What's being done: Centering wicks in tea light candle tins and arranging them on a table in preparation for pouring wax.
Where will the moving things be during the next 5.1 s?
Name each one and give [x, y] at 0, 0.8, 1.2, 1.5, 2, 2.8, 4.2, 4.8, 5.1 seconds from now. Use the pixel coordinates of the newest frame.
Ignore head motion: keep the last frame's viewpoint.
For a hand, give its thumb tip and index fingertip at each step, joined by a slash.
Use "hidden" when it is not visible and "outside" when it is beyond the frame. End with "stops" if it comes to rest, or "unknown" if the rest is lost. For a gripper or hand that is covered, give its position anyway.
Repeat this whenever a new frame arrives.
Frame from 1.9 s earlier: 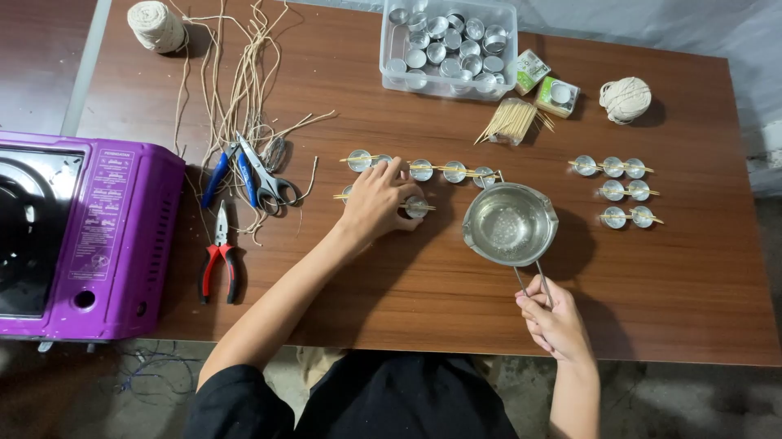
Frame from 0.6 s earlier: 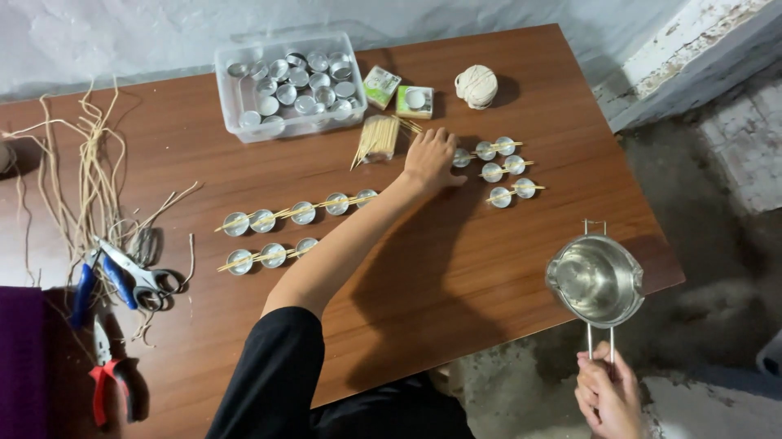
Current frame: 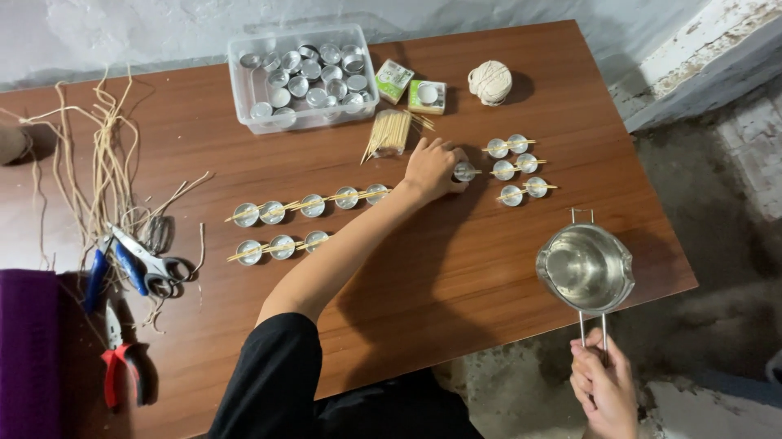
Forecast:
steel wax pouring pot: [585, 268] [499, 253] [469, 244] [453, 242] [448, 244] [427, 244] [421, 246] stops
tea light tin with toothpicks: [463, 172] [405, 266] [373, 277] stops
left hand: [466, 187]/[463, 158] [408, 279]/[399, 253] [381, 295]/[368, 260] [357, 289]/[355, 273] [353, 288]/[354, 278] stops
right hand: [575, 349]/[585, 352] [511, 333]/[525, 336] [487, 324]/[499, 324] [476, 319]/[487, 321] [469, 321]/[480, 324] [451, 316]/[462, 319] stops

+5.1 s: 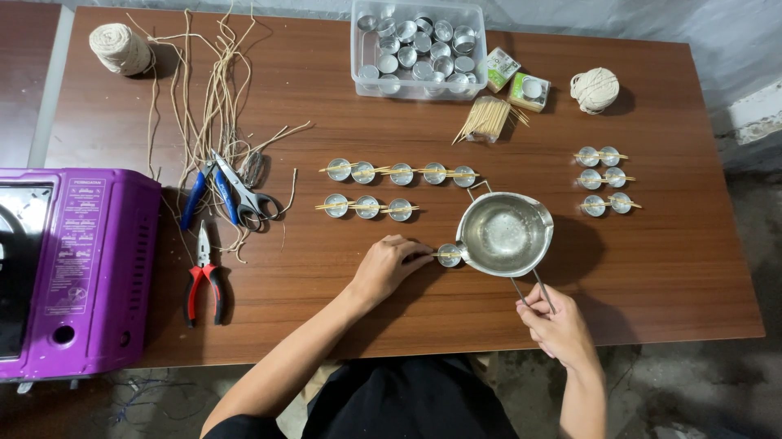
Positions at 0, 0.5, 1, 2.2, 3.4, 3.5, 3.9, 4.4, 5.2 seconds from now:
steel wax pouring pot: [505, 234] [505, 233] [505, 233] [525, 236] [524, 233] [524, 233] [525, 234] [584, 244] [683, 294]
tea light tin with toothpicks: [448, 255] [448, 254] [449, 255] [445, 246] [427, 215] stops
left hand: [432, 259]/[431, 252] [431, 259]/[430, 252] [432, 261]/[430, 252] [451, 266]/[449, 230] [430, 226]/[434, 203] [431, 223]/[434, 203] [429, 224]/[433, 199] [480, 209]/[472, 172] [588, 226]/[585, 187]
right hand: [519, 306]/[531, 315] [518, 305]/[531, 315] [518, 304]/[532, 314] [535, 309]/[547, 315] [534, 307]/[544, 312] [533, 307]/[545, 312] [534, 308]/[546, 312] [577, 324]/[593, 329] [653, 366]/[664, 370]

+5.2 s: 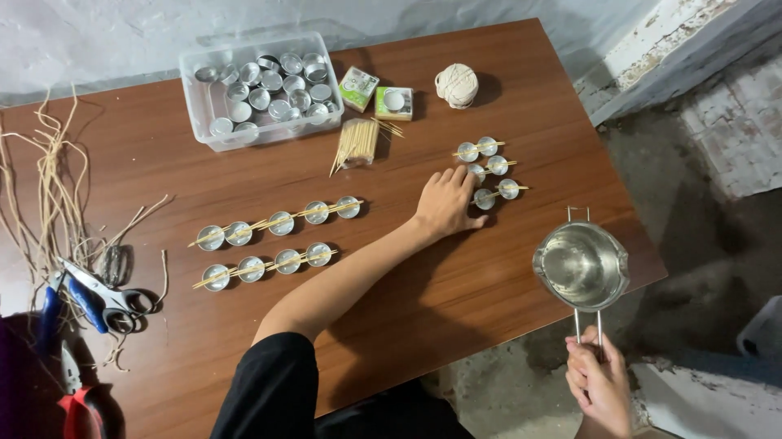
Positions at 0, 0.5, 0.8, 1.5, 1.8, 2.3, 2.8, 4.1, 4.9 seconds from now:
steel wax pouring pot: [580, 266] [575, 263] [561, 258] [448, 255] [421, 257] [412, 259] stops
tea light tin with toothpicks: [484, 199] [481, 206] [464, 228] [371, 293] [360, 297] stops
left hand: [486, 220]/[472, 184] [484, 220]/[470, 195] [466, 242]/[456, 214] [375, 308]/[366, 279] [365, 311]/[354, 283] stops
right hand: [572, 344]/[580, 346] [567, 345]/[575, 346] [557, 340]/[565, 342] [469, 332]/[484, 335] [447, 332]/[460, 333] [441, 330]/[454, 334] stops

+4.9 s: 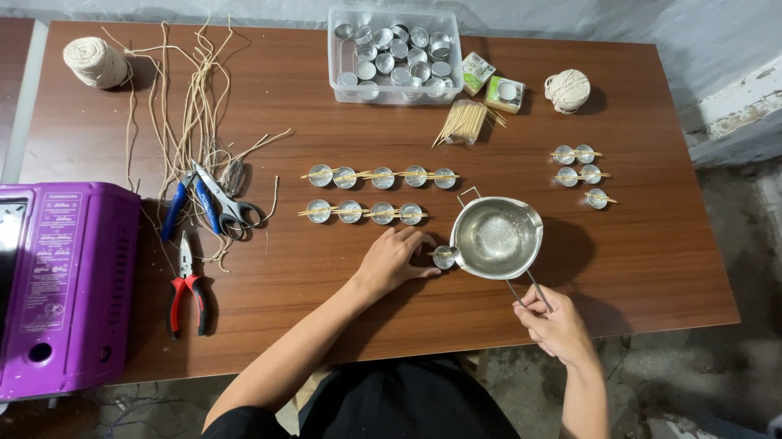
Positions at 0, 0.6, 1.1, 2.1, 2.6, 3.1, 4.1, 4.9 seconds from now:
steel wax pouring pot: [496, 238] [497, 238] [496, 238] [511, 235] [532, 239] [542, 242] [558, 244] [642, 273]
tea light tin with toothpicks: [444, 257] [443, 256] [442, 256] [442, 256] [441, 254] [450, 236] [445, 209] [445, 206]
left hand: [438, 273]/[434, 243] [437, 270]/[422, 252] [437, 270]/[422, 253] [443, 278]/[425, 240] [449, 271]/[441, 238] [456, 253]/[451, 221] [450, 226]/[447, 197] [536, 200]/[527, 173]
right hand: [515, 306]/[530, 315] [515, 305]/[529, 316] [515, 305]/[530, 315] [526, 308]/[539, 315] [541, 314]/[555, 320] [548, 316]/[560, 323] [559, 318]/[571, 323] [618, 348]/[629, 353]

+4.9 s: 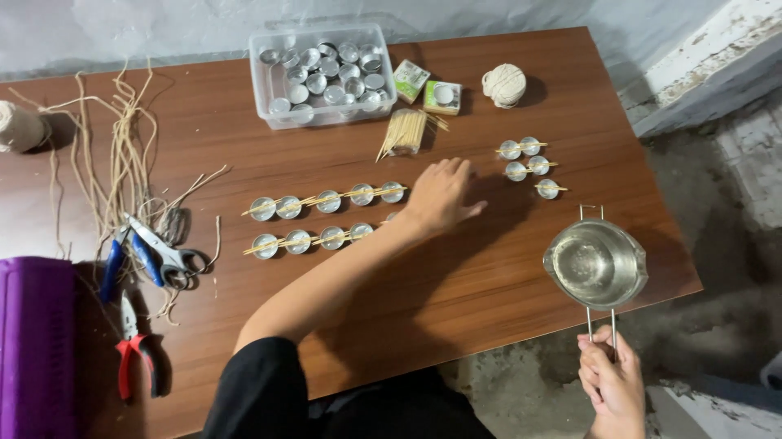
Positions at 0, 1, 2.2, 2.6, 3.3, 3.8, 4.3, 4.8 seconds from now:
steel wax pouring pot: [596, 263] [612, 275] [433, 252] [377, 274] [364, 280] stops
tea light tin with toothpicks: [516, 171] [507, 181] [311, 312] [311, 329] stops
left hand: [484, 204]/[470, 179] [509, 194]/[485, 178] [319, 319]/[294, 317] [320, 340]/[297, 327] [303, 340]/[294, 328] stops
right hand: [583, 343]/[594, 346] [597, 351]/[600, 353] [462, 332]/[475, 331] [417, 346]/[431, 344] [404, 348]/[420, 350] stops

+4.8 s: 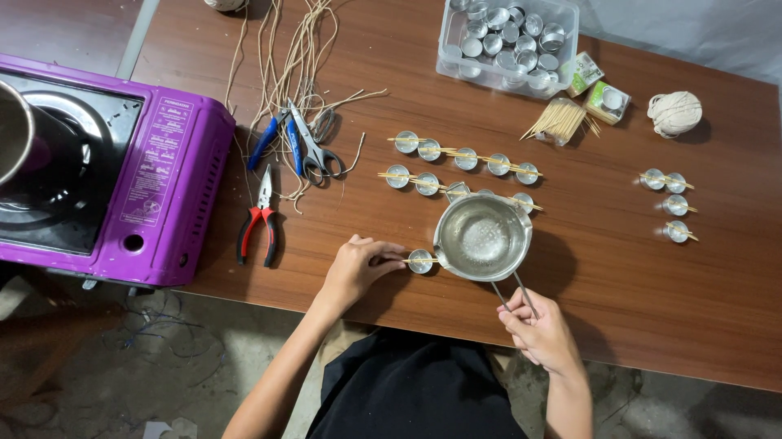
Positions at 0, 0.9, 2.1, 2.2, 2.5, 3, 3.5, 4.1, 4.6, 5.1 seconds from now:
steel wax pouring pot: [483, 238] [475, 235] [473, 235] [473, 236] [474, 235] [472, 235] [472, 234] [475, 232] [491, 232] [522, 231]
tea light tin with toothpicks: [420, 261] [421, 262] [422, 258] [422, 260] [422, 259] [421, 258] [421, 258] [422, 259] [421, 259] [409, 240]
left hand: [403, 267]/[403, 252] [416, 285]/[406, 249] [422, 273]/[413, 249] [423, 273]/[413, 250] [423, 272]/[414, 250] [423, 273]/[412, 249] [422, 272]/[411, 249] [421, 274]/[410, 251] [422, 274]/[409, 249] [407, 257]/[398, 233]
right hand: [500, 311]/[516, 321] [495, 307]/[510, 317] [494, 306]/[511, 318] [494, 306]/[512, 318] [494, 306]/[511, 317] [493, 306]/[509, 317] [492, 305]/[508, 316] [497, 304]/[511, 313] [510, 306]/[523, 314] [535, 312]/[547, 320]

